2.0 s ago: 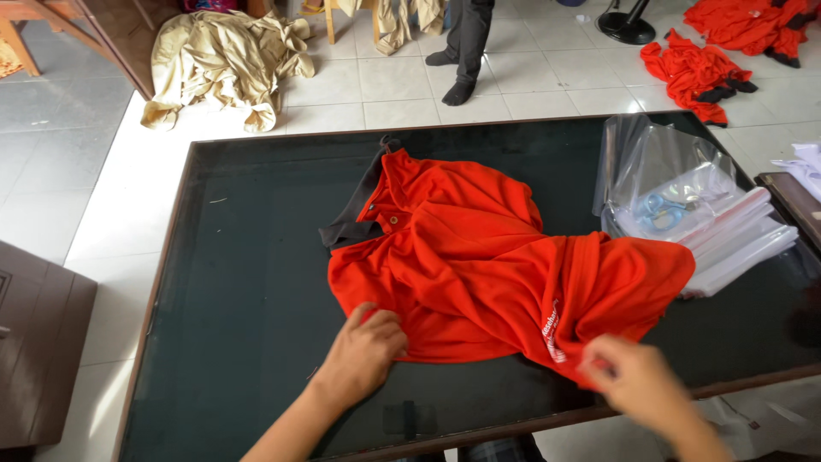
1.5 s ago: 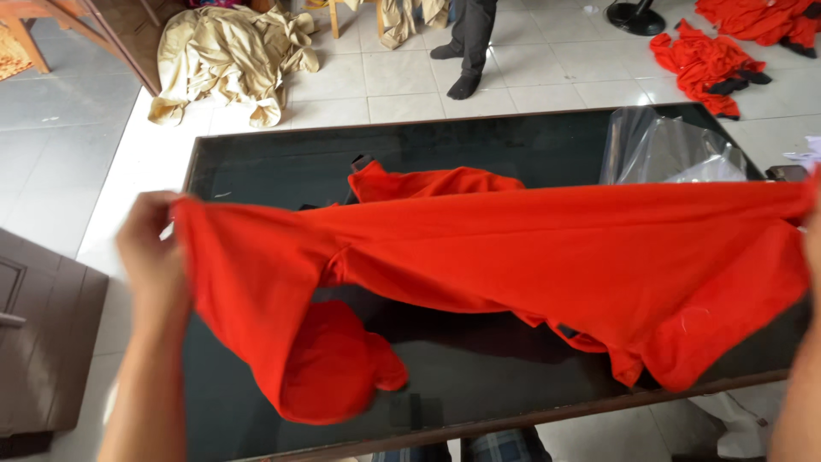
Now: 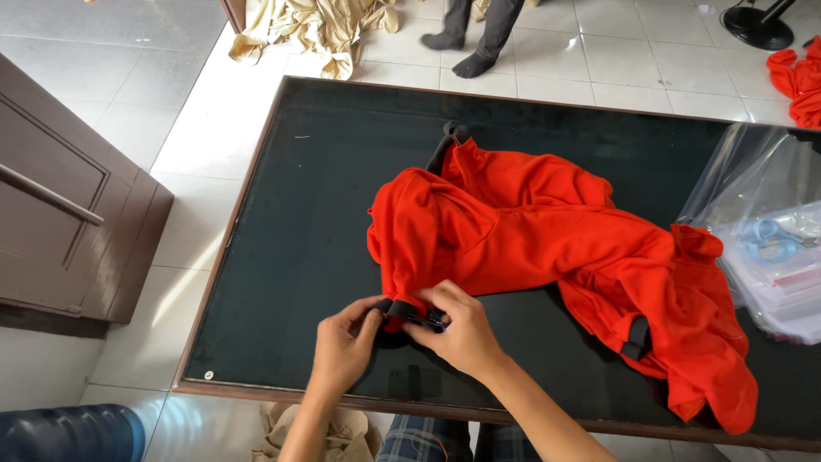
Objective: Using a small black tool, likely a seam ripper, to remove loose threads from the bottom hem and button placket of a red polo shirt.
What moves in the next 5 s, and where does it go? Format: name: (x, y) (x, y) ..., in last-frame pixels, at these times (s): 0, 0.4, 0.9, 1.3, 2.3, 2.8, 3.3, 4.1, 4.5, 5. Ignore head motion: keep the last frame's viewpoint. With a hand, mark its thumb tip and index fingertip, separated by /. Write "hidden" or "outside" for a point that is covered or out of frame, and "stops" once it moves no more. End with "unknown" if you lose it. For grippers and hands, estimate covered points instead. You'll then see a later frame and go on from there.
red polo shirt with black collar: (545, 244) (537, 244) (536, 244) (529, 251) (542, 287) (507, 214) (557, 249) (543, 257) (543, 259) (536, 268)
small black thread snips: (434, 320) (476, 310) (489, 340) (626, 269) (781, 405) (806, 235) outside (512, 323) (548, 314) (456, 319)
left hand: (378, 318)/(390, 309) (403, 335)/(397, 368) (417, 363)/(420, 363) (44, 422)/(75, 412) (385, 228)/(378, 213) (291, 85)/(272, 122) (294, 296)/(310, 269) (392, 228)/(358, 214) (334, 240)/(325, 252) (346, 299)/(345, 291)
right hand: (408, 332)/(408, 302) (459, 320)/(480, 349) (464, 356)/(467, 367) (596, 267)/(608, 241) (724, 413)/(735, 371) (747, 258)/(750, 247) (792, 320)/(790, 300) (480, 331)/(493, 297) (534, 311)/(540, 310) (440, 321)/(442, 297)

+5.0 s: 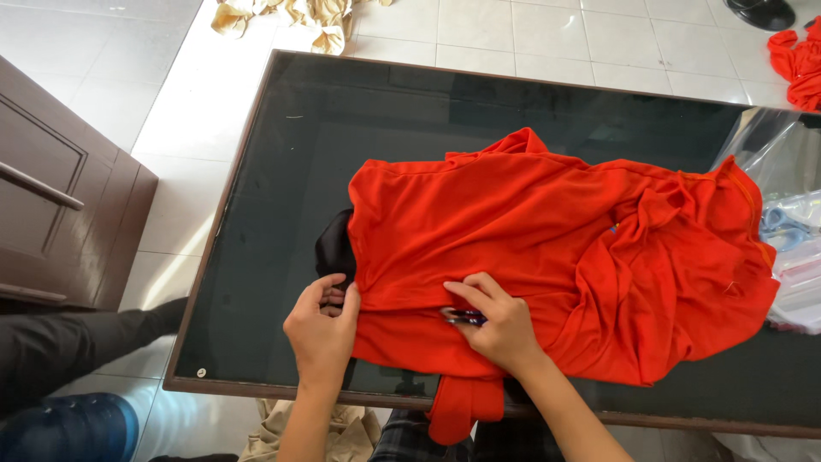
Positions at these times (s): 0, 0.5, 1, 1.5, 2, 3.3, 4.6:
small black thread snips: (466, 317) (479, 319) (479, 321) (479, 320) (482, 317) (439, 317) (457, 316)
left hand: (348, 296)/(346, 287) (410, 312)/(406, 298) (398, 326)/(410, 335) (427, 373)/(420, 379) (423, 321)/(422, 324) (419, 326)/(420, 334) (362, 324)/(374, 331)
right hand: (448, 318)/(450, 294) (451, 326)/(454, 300) (453, 327)/(455, 301) (452, 326)/(455, 301) (451, 329)/(454, 302) (439, 328)/(450, 333) (449, 326)/(457, 325)

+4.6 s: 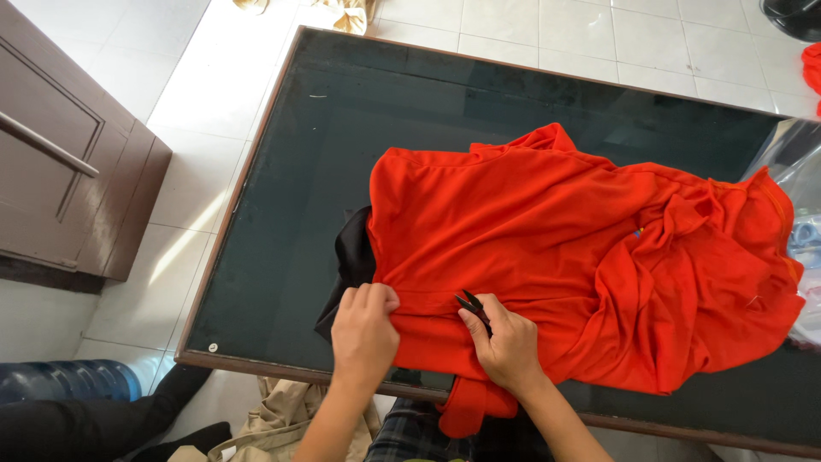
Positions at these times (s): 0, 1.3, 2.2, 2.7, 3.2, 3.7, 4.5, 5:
small black thread snips: (475, 309) (443, 298) (460, 293) (460, 293) (439, 305) (446, 302) (404, 310) (406, 311)
left hand: (378, 310)/(389, 318) (393, 373)/(402, 389) (369, 305)/(377, 311) (391, 298)/(394, 300) (362, 323)/(367, 335) (380, 308)/(378, 294) (372, 311)/(375, 320) (375, 314)/(380, 322)
right hand: (466, 319)/(473, 318) (431, 308)/(438, 316) (450, 302)/(443, 313) (450, 303)/(443, 314) (429, 316)/(436, 322) (433, 315)/(442, 324) (399, 323)/(416, 326) (401, 327)/(414, 323)

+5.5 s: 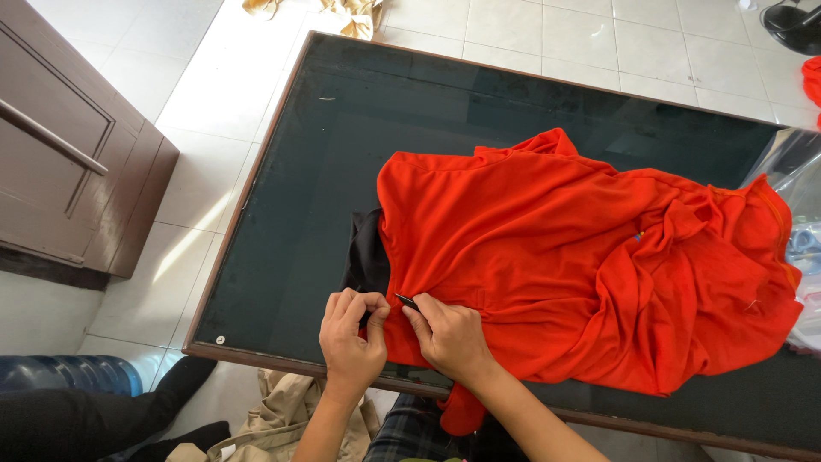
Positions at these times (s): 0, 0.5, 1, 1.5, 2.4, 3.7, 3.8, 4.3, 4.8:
small black thread snips: (409, 304) (408, 308) (457, 282) (492, 288) (559, 286) (522, 277) (521, 286) (518, 292) (520, 298)
left hand: (379, 311)/(387, 320) (378, 313)/(388, 324) (400, 384)/(387, 399) (387, 302)/(387, 299) (433, 320)/(444, 325) (418, 290)/(419, 283) (415, 288)/(416, 271) (419, 290)/(416, 283) (426, 288)/(419, 292)
right hand: (408, 316)/(420, 324) (405, 321)/(417, 320) (450, 292)/(452, 306) (498, 272)/(485, 290) (568, 278)/(556, 293) (501, 276)/(496, 290) (500, 280)/(494, 293) (498, 282)/(490, 297) (498, 286)/(492, 301)

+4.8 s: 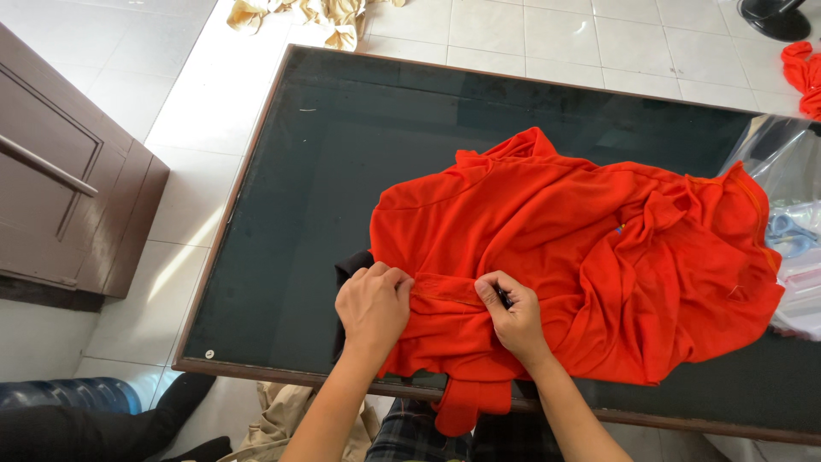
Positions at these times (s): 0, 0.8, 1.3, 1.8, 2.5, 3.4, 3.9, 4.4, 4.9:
small black thread snips: (502, 296) (506, 293) (504, 296) (491, 286) (429, 308) (427, 306) (428, 306) (429, 302) (449, 292)
left hand: (411, 292)/(404, 296) (391, 320)/(397, 331) (425, 308)/(410, 294) (403, 303)/(406, 296) (401, 302)/(405, 304) (402, 303)/(406, 306) (403, 303)/(407, 308) (407, 307)/(411, 312) (423, 384)/(428, 397)
right hand: (479, 286)/(475, 301) (485, 287)/(481, 303) (484, 289)/(481, 305) (470, 287)/(479, 286) (425, 323)/(435, 320) (427, 320)/(436, 322) (426, 320)/(435, 319) (428, 315)/(435, 316) (440, 302)/(445, 307)

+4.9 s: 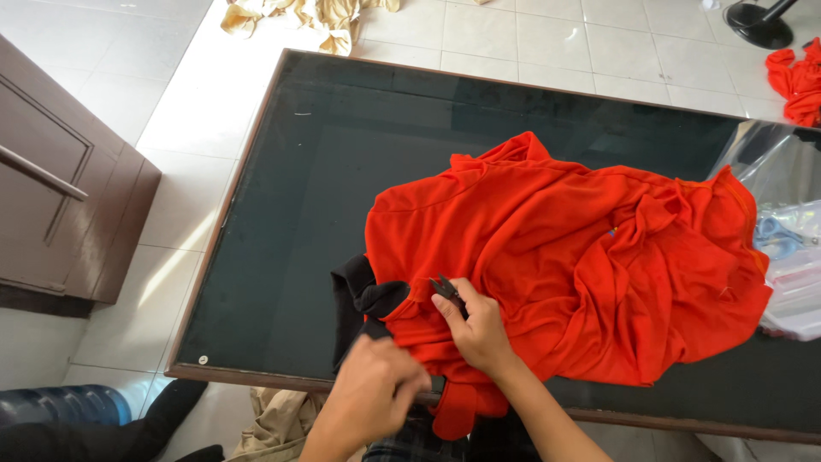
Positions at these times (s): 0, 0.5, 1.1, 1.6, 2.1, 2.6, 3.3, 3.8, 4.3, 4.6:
small black thread snips: (449, 294) (462, 291) (460, 294) (434, 301) (421, 297) (419, 295) (421, 298) (419, 295) (455, 291) (494, 297)
left hand: (423, 386)/(428, 399) (414, 294)/(414, 286) (416, 297)/(414, 300) (402, 297)/(405, 303) (405, 297)/(404, 303) (404, 297)/(402, 303) (404, 298)/(402, 304) (405, 298)/(402, 302) (394, 301)/(395, 308) (391, 315)/(395, 327)
right hand: (440, 304)/(445, 309) (450, 301)/(447, 309) (447, 302)/(447, 311) (426, 312)/(432, 312) (428, 314)/(431, 308) (428, 312)/(429, 307) (429, 314)/(431, 309) (428, 312)/(428, 310) (446, 303)/(451, 309) (474, 309)/(487, 303)

